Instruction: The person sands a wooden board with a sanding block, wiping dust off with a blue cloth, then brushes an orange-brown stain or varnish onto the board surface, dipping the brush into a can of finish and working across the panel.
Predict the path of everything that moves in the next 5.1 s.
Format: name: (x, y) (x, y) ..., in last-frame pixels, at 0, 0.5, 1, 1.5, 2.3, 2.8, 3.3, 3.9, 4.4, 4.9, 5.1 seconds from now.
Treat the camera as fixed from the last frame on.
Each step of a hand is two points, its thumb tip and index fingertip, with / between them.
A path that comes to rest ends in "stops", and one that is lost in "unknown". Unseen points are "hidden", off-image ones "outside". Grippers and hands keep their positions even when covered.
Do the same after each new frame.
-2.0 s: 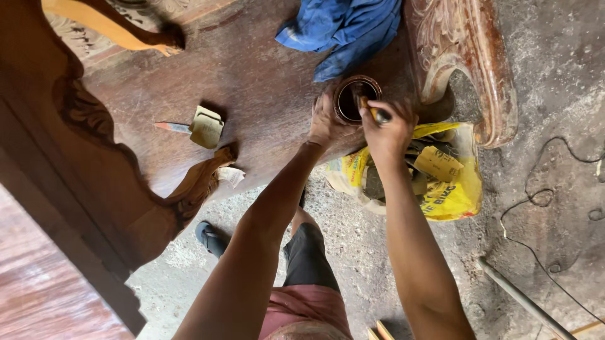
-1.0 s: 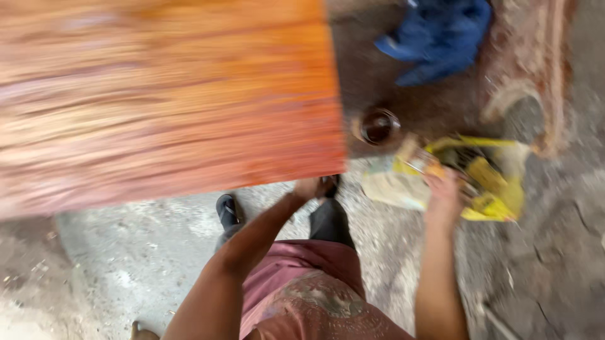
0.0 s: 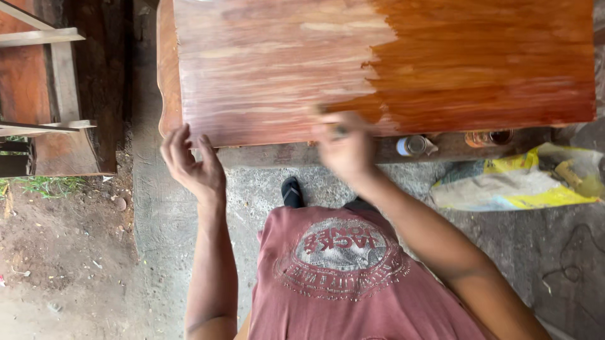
paintbrush with yellow handle: (331, 125) (421, 122) (498, 218) (586, 239) outside (468, 127) (452, 110) (214, 131) (217, 113) (207, 45) (222, 95)
open can of brown wood stain: (489, 138) (489, 138) (489, 138) (487, 140) (488, 173) (349, 188) (187, 212) (116, 173) (109, 167) (114, 160) (110, 159)
left hand: (200, 132)/(189, 124) (258, 174)/(251, 167) (410, 201)/(411, 177) (489, 161)/(481, 125) (486, 195)/(482, 152) (359, 223)/(329, 166) (231, 225)/(154, 212) (157, 183)/(78, 169) (143, 180)/(74, 160) (146, 174)/(77, 154) (147, 170)/(77, 154)
right hand: (322, 123)/(329, 120) (411, 117)/(414, 119) (491, 218)/(504, 211) (587, 242)/(591, 240) outside (460, 121)/(464, 122) (436, 102)/(437, 107) (210, 128)/(213, 126) (214, 123)/(213, 118) (208, 56)/(210, 62) (216, 91)/(219, 89)

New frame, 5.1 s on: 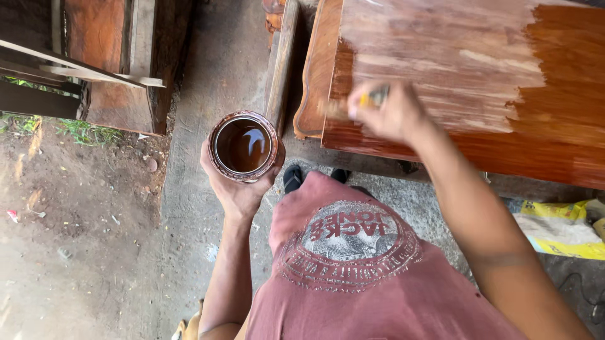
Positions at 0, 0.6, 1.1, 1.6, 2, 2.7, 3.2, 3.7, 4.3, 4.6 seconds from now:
paintbrush with yellow handle: (357, 102) (452, 172) (462, 158) (413, 132) (402, 122) (418, 135) (434, 122) (471, 106) (394, 74) (522, 69)
open can of brown wood stain: (244, 145) (247, 135) (244, 129) (253, 123) (261, 120) (297, 116) (352, 112) (365, 98) (317, 99) (296, 104)
left hand: (280, 165)/(216, 134) (280, 160)/(215, 125) (277, 159)/(208, 113) (286, 159)/(215, 111) (294, 160)/(226, 103) (326, 154)/(268, 96) (357, 148)/(325, 80) (371, 135)/(335, 62) (342, 137)/(286, 76) (328, 134)/(264, 87)
right hand: (352, 97)/(355, 96) (443, 158)/(447, 162) (458, 151)/(467, 152) (414, 127)/(420, 138) (427, 114)/(429, 123) (403, 137)/(418, 147) (417, 121)/(436, 114) (466, 103)/(478, 104) (408, 75)/(408, 77) (516, 64)/(513, 71)

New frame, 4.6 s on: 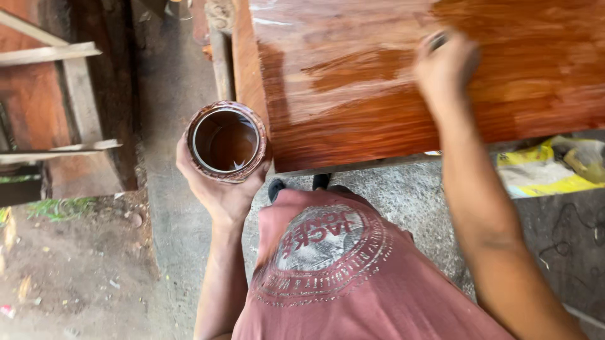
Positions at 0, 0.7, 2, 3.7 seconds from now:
paintbrush with yellow handle: (435, 43) (347, 85) (468, 44) hidden
open can of brown wood stain: (227, 142) (237, 139) (257, 127) (207, 124)
left hand: (268, 160)/(190, 134) (267, 159)/(195, 128) (285, 154)/(215, 111) (254, 144)/(168, 120)
right hand: (428, 40)/(428, 47) (338, 88)/(348, 80) (464, 36)/(470, 34) unknown

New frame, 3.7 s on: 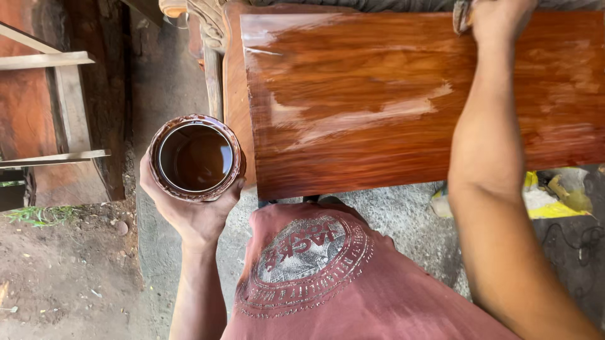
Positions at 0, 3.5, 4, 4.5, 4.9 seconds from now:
paintbrush with yellow handle: hidden hidden (283, 31) (289, 94) (341, 108)
open can of brown wood stain: (196, 158) (198, 183) (199, 183) (203, 180) (194, 179)
left hand: (242, 177)/(155, 154) (236, 196)/(160, 177) (236, 192)/(158, 177) (240, 198)/(166, 171) (230, 199)/(153, 171)

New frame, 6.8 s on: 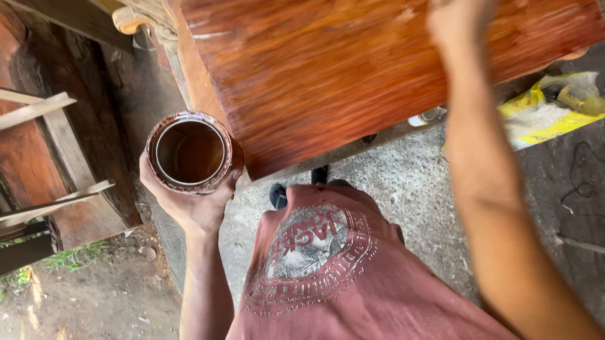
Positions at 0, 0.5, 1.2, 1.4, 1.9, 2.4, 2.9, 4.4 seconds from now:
paintbrush with yellow handle: (439, 4) (414, 31) (382, 67) (309, 134) (394, 126) (521, 179) (561, 200) (514, 79)
open can of brown wood stain: (191, 152) (190, 143) (182, 150) (183, 152) (251, 177) (427, 177) (493, 150) (491, 79)
left hand: (237, 170)/(152, 150) (238, 167)/(149, 146) (230, 168)/(143, 147) (228, 174)/(144, 148) (290, 201)/(209, 169) (445, 207)/(386, 159) (486, 179)/(479, 125) (490, 102)/(474, 74)

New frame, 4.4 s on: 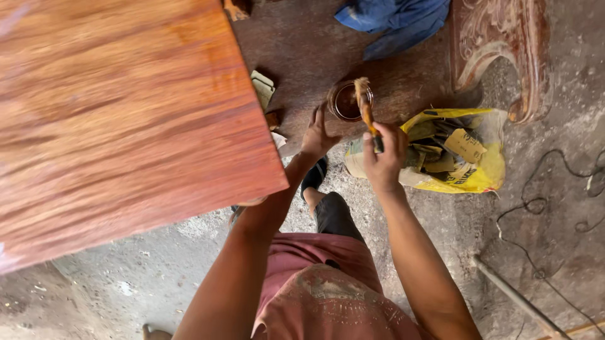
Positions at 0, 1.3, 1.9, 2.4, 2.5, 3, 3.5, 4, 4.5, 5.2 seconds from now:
paintbrush with yellow handle: (368, 113) (352, 101) (358, 105) (358, 105) (358, 105) (350, 101) (392, 110) (386, 112) (400, 128) (154, 169)
left hand: (348, 135)/(326, 89) (99, 243)/(86, 237) (136, 226)/(128, 212) (258, 206)/(246, 187) (295, 197)/(282, 173) (364, 113)/(343, 61) (364, 121)/(347, 66) (367, 117)/(345, 65) (358, 122)/(336, 75) outside
right hand: (362, 123)/(372, 111) (349, 108)/(350, 99) (349, 157)/(352, 149) (350, 127)/(366, 101) (346, 118)/(359, 90) (338, 90)/(343, 77) (391, 93)/(396, 94) (379, 111)/(381, 101) (403, 138)/(401, 125) (94, 192)/(108, 193)

